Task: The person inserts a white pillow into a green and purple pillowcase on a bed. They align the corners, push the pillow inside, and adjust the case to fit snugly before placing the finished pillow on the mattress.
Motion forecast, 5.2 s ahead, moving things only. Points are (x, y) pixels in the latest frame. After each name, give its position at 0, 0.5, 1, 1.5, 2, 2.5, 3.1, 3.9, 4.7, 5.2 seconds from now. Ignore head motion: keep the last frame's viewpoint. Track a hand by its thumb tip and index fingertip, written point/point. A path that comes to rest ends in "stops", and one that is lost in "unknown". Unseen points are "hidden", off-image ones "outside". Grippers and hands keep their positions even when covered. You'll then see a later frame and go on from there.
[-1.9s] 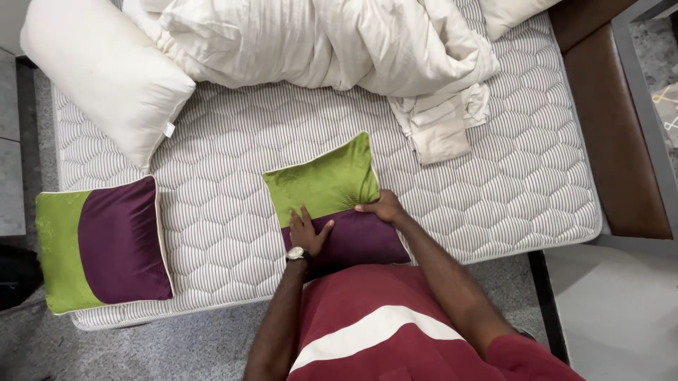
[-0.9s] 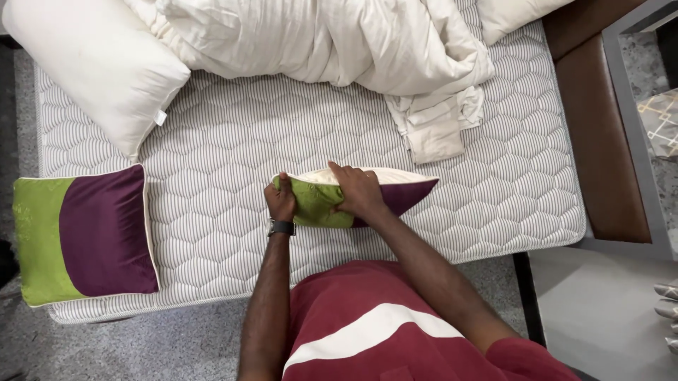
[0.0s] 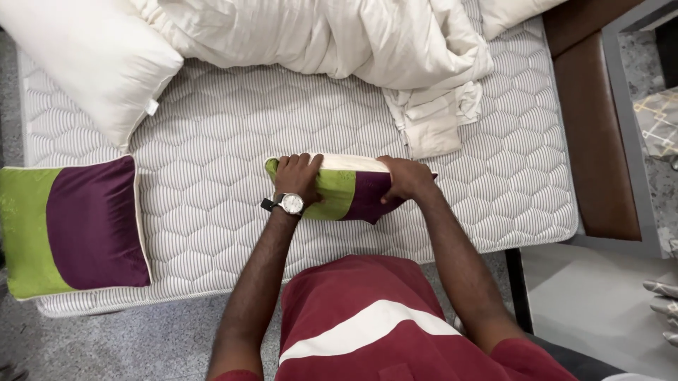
green and purple cushion: (350, 187) (349, 190) (340, 169) (364, 154) (344, 188) (352, 184) (308, 192) (316, 198) (319, 203) (339, 206)
left hand: (322, 204)/(319, 157) (327, 189)/(321, 177) (306, 213)/(306, 201) (305, 190)/(274, 146) (274, 159)/(271, 181) (321, 188)/(298, 165) (329, 208)/(319, 178) (270, 168)/(257, 171) (304, 224)/(262, 203) (296, 238)/(280, 238)
right hand: (380, 206)/(372, 166) (378, 190)/(383, 166) (433, 145)/(440, 141) (447, 158)/(440, 125) (391, 187)/(393, 176) (393, 195)/(391, 166) (355, 222)/(353, 175) (362, 185)/(371, 158) (356, 244)/(373, 199) (361, 226)/(390, 206)

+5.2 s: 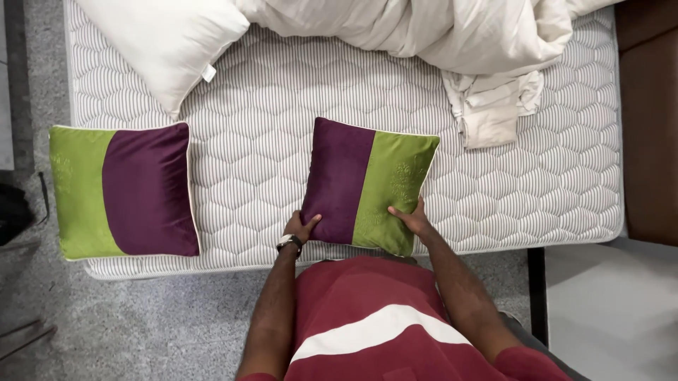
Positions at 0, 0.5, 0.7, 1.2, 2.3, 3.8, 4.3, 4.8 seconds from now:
green and purple cushion: (367, 186) (365, 187) (353, 195) (296, 198) (198, 202) (166, 186) (157, 191) (160, 194)
left hand: (322, 215)/(303, 213) (316, 208)/(304, 212) (311, 219)/(304, 220) (261, 246)/(258, 263) (158, 185)/(114, 161) (142, 241)/(146, 233) (125, 265)/(138, 268) (182, 212)/(125, 184)
right hand: (388, 209)/(419, 191) (388, 215)/(407, 208) (390, 203)/(394, 206) (351, 161)/(356, 176) (254, 214)/(280, 200) (207, 201)/(245, 168) (191, 218)/(216, 163) (196, 237)/(183, 175)

